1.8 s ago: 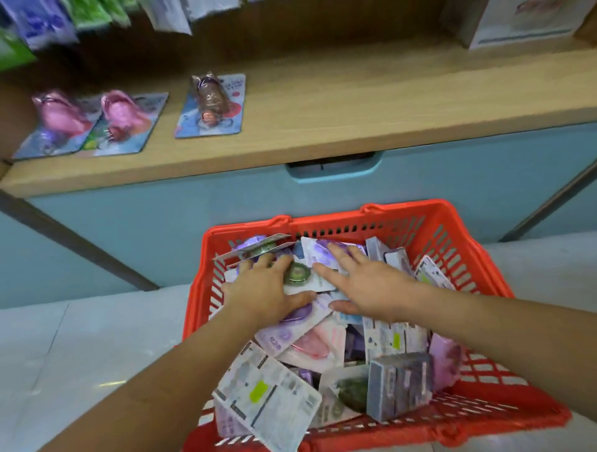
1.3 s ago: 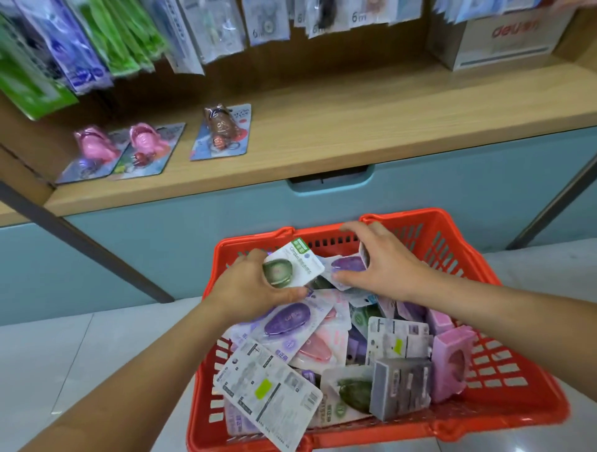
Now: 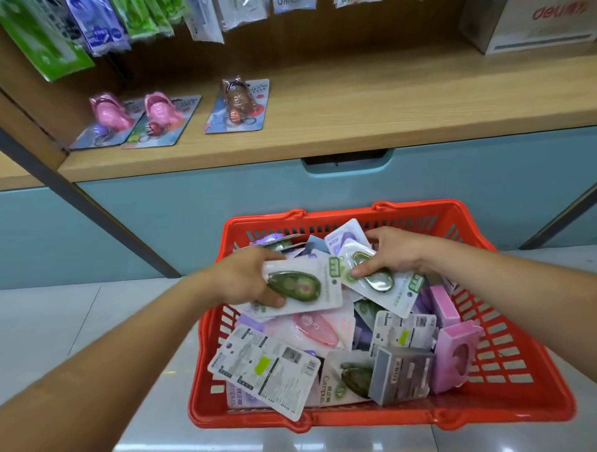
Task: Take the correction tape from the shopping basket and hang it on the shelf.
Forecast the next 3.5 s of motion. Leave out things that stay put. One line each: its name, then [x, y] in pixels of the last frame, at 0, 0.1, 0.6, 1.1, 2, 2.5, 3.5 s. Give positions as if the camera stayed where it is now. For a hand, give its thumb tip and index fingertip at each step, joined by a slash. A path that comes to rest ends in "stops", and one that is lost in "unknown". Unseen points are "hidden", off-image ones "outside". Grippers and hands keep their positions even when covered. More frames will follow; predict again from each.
green correction tape pack: [378, 277] [379, 272] [378, 280] [346, 237] [323, 23] hidden hidden
green correction tape pack: [297, 285] [288, 270] [282, 344] [262, 240] hidden hidden hidden
purple correction tape pack: [349, 240] [340, 236] [331, 251] [311, 194] outside hidden hidden
purple correction tape pack: [261, 309] [257, 302] [254, 384] [265, 281] hidden hidden hidden
pink correction tape pack: [265, 369] [265, 369] [268, 398] [278, 292] hidden hidden hidden
left hand: [281, 305]/[291, 276] [272, 292]/[280, 268] [256, 363]/[268, 338] [260, 273]/[263, 249] [368, 15]/outside unknown
right hand: [349, 280]/[351, 257] [355, 276]/[355, 265] [353, 267]/[347, 271] [340, 211]/[312, 217] outside unknown

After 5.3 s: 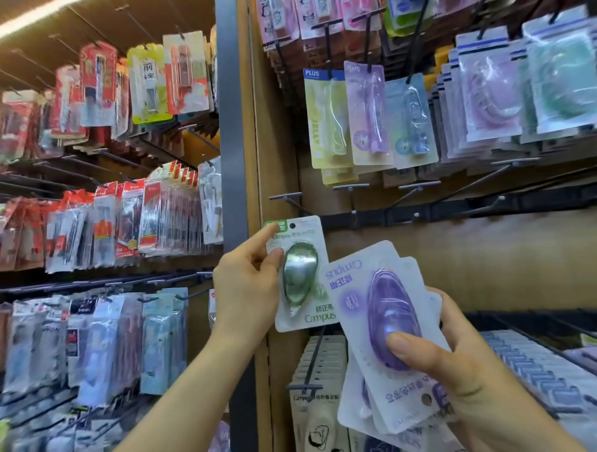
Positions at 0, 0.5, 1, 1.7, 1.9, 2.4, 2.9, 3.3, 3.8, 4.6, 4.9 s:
green correction tape pack: [299, 273] [293, 264] [294, 247] [309, 266] [311, 263] [288, 240] stops
green correction tape pack: hidden hidden hidden hidden hidden [401, 375] [414, 334] [399, 342] [393, 352] [412, 335] [428, 328]
purple correction tape pack: [389, 326] [368, 318] [352, 312] [377, 300] [380, 299] [391, 288] [321, 251] [317, 287] [341, 268] [354, 254] [356, 247]
purple correction tape pack: [364, 401] [345, 390] [330, 381] [355, 364] [355, 368] [377, 389] [457, 309] [418, 284] [420, 301] [436, 285] [451, 280]
left hand: [277, 248]/[273, 221] [275, 238]/[271, 204] [317, 281]/[309, 233] [311, 272]/[316, 228] [319, 276]/[320, 233] [378, 314]/[367, 321] [294, 273]/[296, 267] [315, 235]/[315, 209] [321, 257]/[310, 221] [341, 233]/[334, 196] [349, 225]/[337, 195]

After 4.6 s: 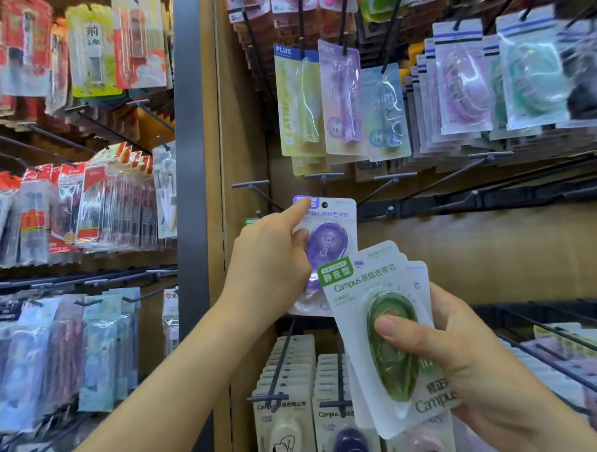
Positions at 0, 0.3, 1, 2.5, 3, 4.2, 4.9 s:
green correction tape pack: [390, 340] [408, 332] [416, 325] [326, 329] [300, 331] [289, 315] [282, 303]
purple correction tape pack: [417, 284] [432, 278] [453, 288] [403, 320] [371, 299] [328, 254] [330, 258]
pink correction tape pack: hidden hidden hidden [463, 270] [446, 318] [372, 287] [388, 285]
left hand: [313, 227]/[305, 186] [321, 218]/[308, 184] [313, 243]/[313, 200] [388, 382]/[370, 356] [348, 371]/[333, 353] [303, 289]/[320, 311] [314, 289]/[308, 287]
right hand: [388, 348]/[359, 295] [408, 332]/[368, 287] [397, 319]/[387, 287] [430, 284]/[420, 250] [403, 305]/[383, 263] [340, 259]/[339, 246] [377, 285]/[395, 249]

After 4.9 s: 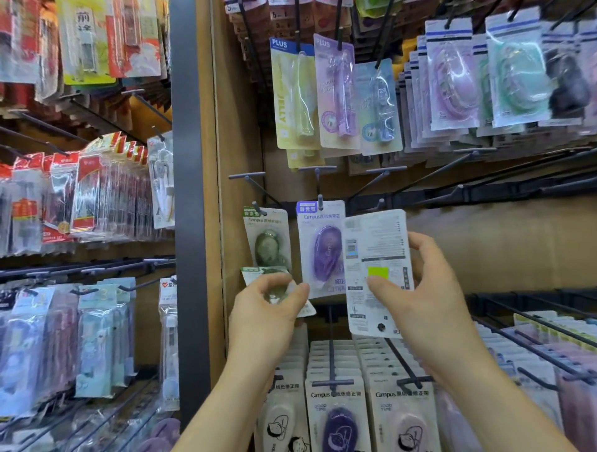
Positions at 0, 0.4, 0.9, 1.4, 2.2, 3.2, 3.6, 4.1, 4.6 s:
green correction tape pack: [277, 291] [273, 325] [270, 318] [313, 343] [322, 311] [321, 282] [321, 277] [277, 284] [277, 298]
pink correction tape pack: [378, 273] [361, 280] [323, 279] [357, 288] [384, 251] [390, 245] [386, 251] [378, 246] [378, 246]
left hand: [308, 277]/[302, 275] [272, 293]/[299, 318] [281, 302]/[297, 311] [331, 343]/[343, 342] [331, 333]/[300, 264] [324, 301]/[328, 243] [325, 296]/[332, 247] [272, 289]/[265, 245] [277, 304]/[260, 253]
right hand: [367, 273]/[384, 239] [368, 297]/[372, 294] [379, 288]/[375, 237] [367, 279]/[345, 258] [388, 236]/[381, 220] [393, 218]/[387, 214] [391, 227]/[389, 220] [348, 271]/[358, 247] [283, 294]/[292, 268]

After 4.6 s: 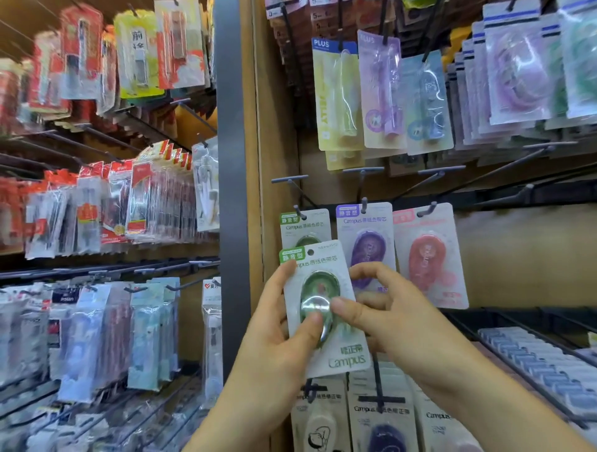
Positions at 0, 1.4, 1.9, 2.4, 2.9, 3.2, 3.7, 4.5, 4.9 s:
green correction tape pack: [323, 306] [305, 253] [332, 293] hidden hidden hidden hidden hidden hidden
left hand: [321, 311]/[302, 258] [306, 295]/[308, 251] outside unknown
right hand: [328, 302]/[336, 274] [400, 321]/[385, 307] outside unknown

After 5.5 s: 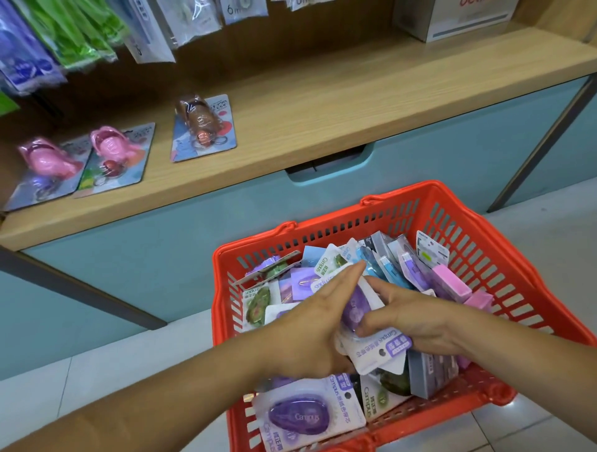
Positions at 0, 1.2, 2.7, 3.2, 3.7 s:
purple correction tape pack: [285, 315] [349, 308] hidden hidden hidden
bunch of correction tape packs: [366, 319] [393, 292] hidden hidden hidden
left hand: [358, 360]/[361, 258] [345, 321]/[344, 289] unknown
right hand: [356, 339]/[332, 297] [388, 314]/[361, 285] unknown

